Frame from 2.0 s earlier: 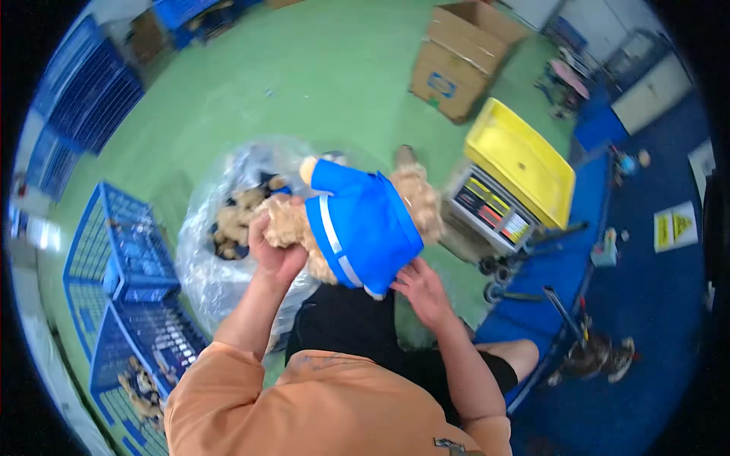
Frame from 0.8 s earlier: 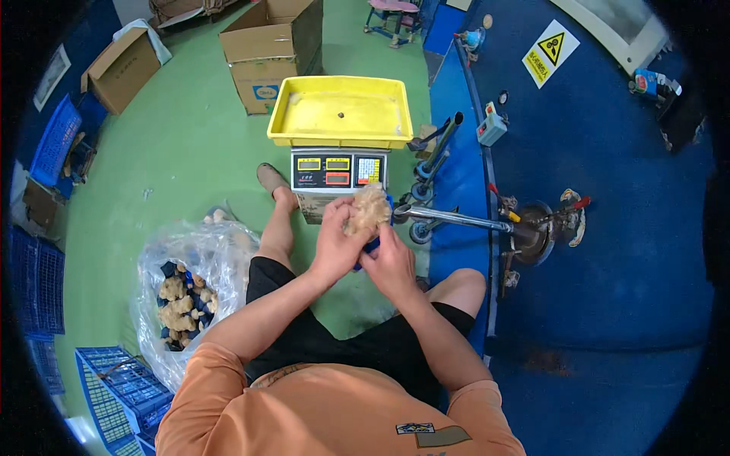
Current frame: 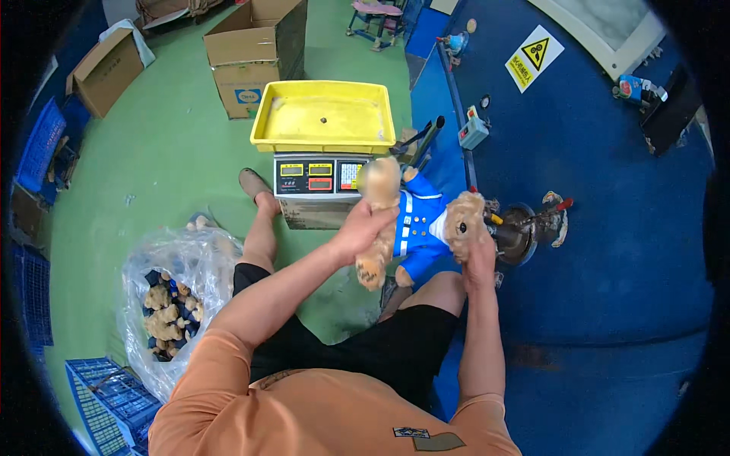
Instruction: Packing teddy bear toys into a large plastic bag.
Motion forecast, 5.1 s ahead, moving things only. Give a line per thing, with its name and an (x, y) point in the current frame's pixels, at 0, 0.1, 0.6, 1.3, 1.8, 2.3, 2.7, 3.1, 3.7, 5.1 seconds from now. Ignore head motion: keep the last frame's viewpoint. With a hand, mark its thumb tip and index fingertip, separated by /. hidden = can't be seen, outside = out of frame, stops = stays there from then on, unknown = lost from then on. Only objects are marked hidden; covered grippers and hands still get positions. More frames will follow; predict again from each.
tan teddy bear in bright blue jacket: (420, 226) (410, 231) (416, 231) (416, 210) (423, 212) (440, 208) (416, 215) (399, 232) (379, 226) (394, 231)
left hand: (391, 215)/(390, 207) (390, 226)/(386, 217) (383, 211)/(382, 206) (389, 215)/(388, 193) (380, 225)/(386, 206) (400, 224)/(409, 201) (382, 239)/(389, 218) (381, 219)/(378, 205) (364, 220)/(365, 220) (376, 209)/(385, 199)
right hand: (470, 233)/(466, 222) (467, 230)/(465, 221) (477, 231)/(476, 222) (468, 231)/(467, 223) (473, 231)/(471, 222) (479, 227)/(478, 218) (470, 230)/(470, 220) (462, 223)/(452, 217) (442, 211)/(432, 208) (420, 208)/(409, 211)

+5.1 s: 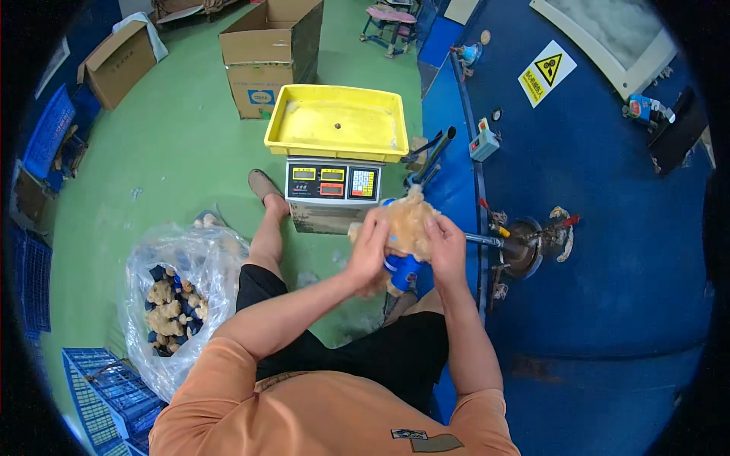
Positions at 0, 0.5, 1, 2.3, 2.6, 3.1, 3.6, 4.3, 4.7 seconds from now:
tan teddy bear in bright blue jacket: (404, 239) (398, 242) (386, 231) (373, 227) (390, 225) (356, 239) (344, 275) (315, 270) (285, 317)
left hand: (387, 218)/(396, 207) (376, 229)/(386, 215) (388, 216)/(394, 203) (416, 231)/(405, 206) (402, 225)/(394, 203) (343, 225)/(348, 211) (293, 277)/(298, 252) (305, 280)/(302, 252) (280, 321)/(280, 295)
right hand: (431, 218)/(419, 221) (416, 220)/(413, 220) (418, 219)/(414, 213) (446, 220)/(430, 218) (438, 219)/(425, 217) (363, 266)/(367, 246) (368, 271)/(369, 221) (356, 265)/(353, 236) (337, 306)/(330, 300)

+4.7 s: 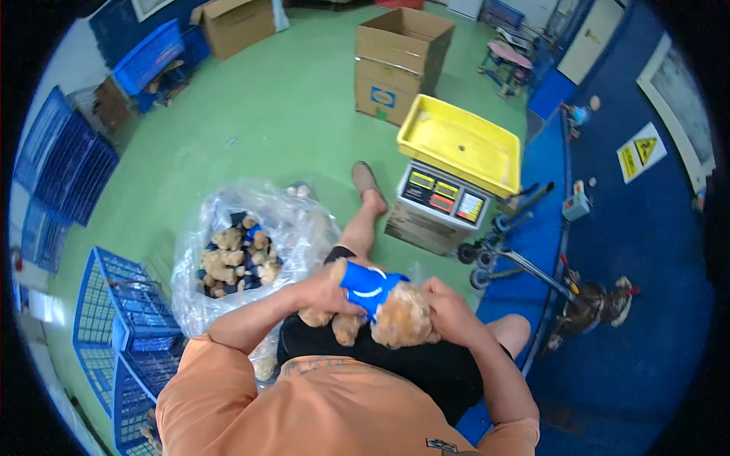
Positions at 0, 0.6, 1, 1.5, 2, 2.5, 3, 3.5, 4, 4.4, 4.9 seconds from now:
tan teddy bear in bright blue jacket: (372, 301) (360, 330) (345, 312) (358, 292) (389, 263) (430, 280) (417, 289) (385, 297) (373, 321) (403, 260) (413, 272)
clump of white stuffing: hidden hidden (425, 304) (453, 299) (482, 326) hidden hidden hidden hidden hidden hidden
left hand: (367, 303)/(377, 279) (352, 335)/(358, 319) (340, 321)/(339, 315) (351, 303)/(353, 289) (386, 275)/(385, 267) (421, 284)/(422, 278) (410, 307)/(417, 287) (374, 292)/(371, 235) (378, 305)/(371, 243) (397, 274)/(393, 239) (401, 269)/(406, 250)
right hand: (424, 307)/(418, 300) (386, 351)/(380, 338) (419, 311)/(412, 295) (443, 309)/(444, 287) (481, 330)/(484, 313) outside (420, 316)/(441, 283) (393, 303)/(400, 279) (388, 300)/(393, 270) (414, 283)/(422, 267) (413, 292)/(405, 290)

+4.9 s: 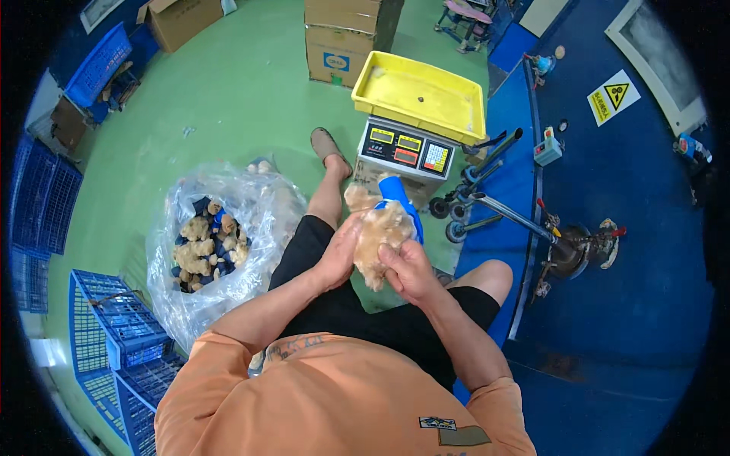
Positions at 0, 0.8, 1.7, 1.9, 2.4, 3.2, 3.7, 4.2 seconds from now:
tan teddy bear in bright blue jacket: (381, 230) (370, 241) (355, 233) (373, 238) (374, 254) (272, 213) (111, 399) (152, 431)
left hand: (368, 228)/(371, 209) (353, 231)/(363, 218) (349, 252)/(351, 224) (334, 246)/(321, 199) (362, 266)/(370, 239) (282, 230)/(283, 225) (120, 355)/(119, 353) (218, 256)/(215, 252)
right hand: (384, 251)/(375, 250) (366, 259)/(363, 252) (366, 264)/(365, 241) (396, 254)/(392, 230) (439, 234)/(409, 216) (344, 216)/(344, 203) (375, 245)/(374, 248) (390, 263)/(390, 266)

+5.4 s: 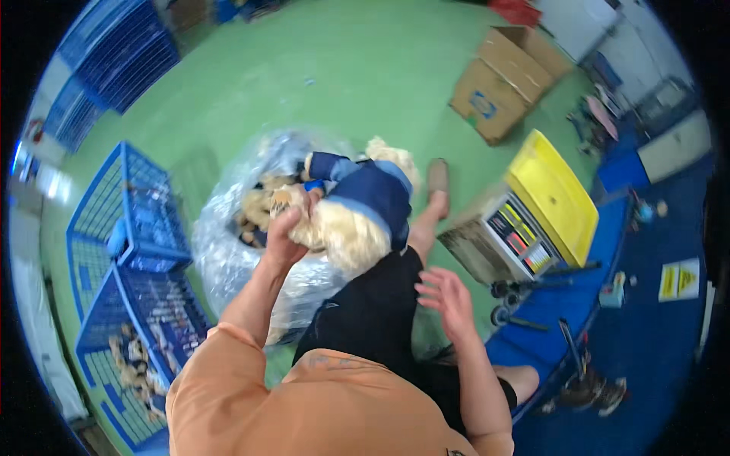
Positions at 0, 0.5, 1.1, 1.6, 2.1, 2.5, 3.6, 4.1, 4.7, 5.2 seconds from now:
cream teddy bear in navy sweater: (356, 205) (467, 329) (524, 308) (523, 308) (561, 300) (550, 340) (557, 319) (552, 320) (544, 318) (540, 310)
left hand: (294, 213)/(305, 207) (484, 277)/(485, 284) (517, 306)/(523, 292) (519, 301)/(523, 292) (554, 325)/(557, 320) (529, 300)/(531, 280) (563, 308)/(559, 305) (550, 314)/(543, 302) (543, 304)/(530, 296) (525, 299)/(531, 271)
right hand: (444, 281)/(435, 272) (487, 327)/(492, 303) (509, 314)/(522, 307) (512, 315)/(521, 309) (541, 320)/(556, 310) (573, 368)/(577, 359) (570, 352)/(575, 344) (572, 347)/(568, 340) (572, 335)/(566, 335) (560, 323)/(560, 330)

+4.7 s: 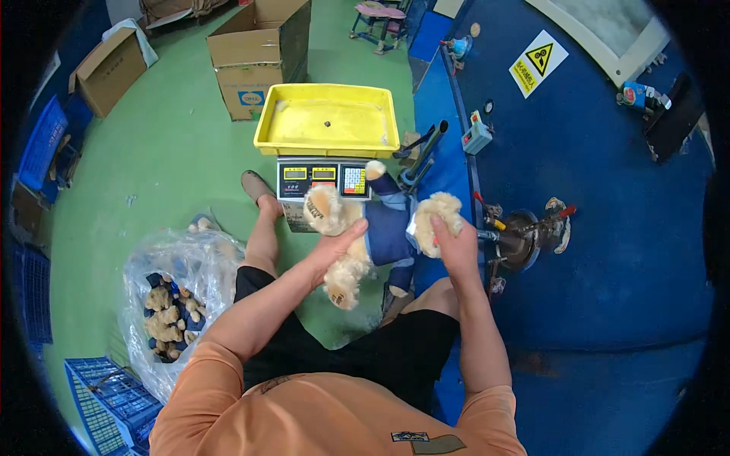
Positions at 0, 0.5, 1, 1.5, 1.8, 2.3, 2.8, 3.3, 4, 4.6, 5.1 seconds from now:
cream teddy bear in navy sweater: (386, 231) (379, 228) (390, 222) (384, 227) (391, 228) (396, 232) (408, 231) (399, 227) (393, 223) (344, 234) (316, 294)
left hand: (369, 223)/(365, 222) (349, 233)/(329, 208) (380, 214)/(387, 206) (369, 222)/(379, 209) (368, 208)/(382, 200) (392, 215)/(398, 200) (400, 219)/(401, 200) (383, 216)/(389, 201) (386, 224)/(381, 204) (331, 217)/(334, 206) (258, 284)/(262, 263)
right hand: (437, 218)/(436, 221) (413, 220)/(425, 223) (419, 216)/(415, 220) (412, 216)/(409, 217) (406, 215)/(406, 216) (430, 219)/(431, 219) (441, 222)/(440, 222) (433, 217)/(427, 223) (427, 217)/(422, 219) (355, 263)/(358, 245) (334, 279)/(331, 243)

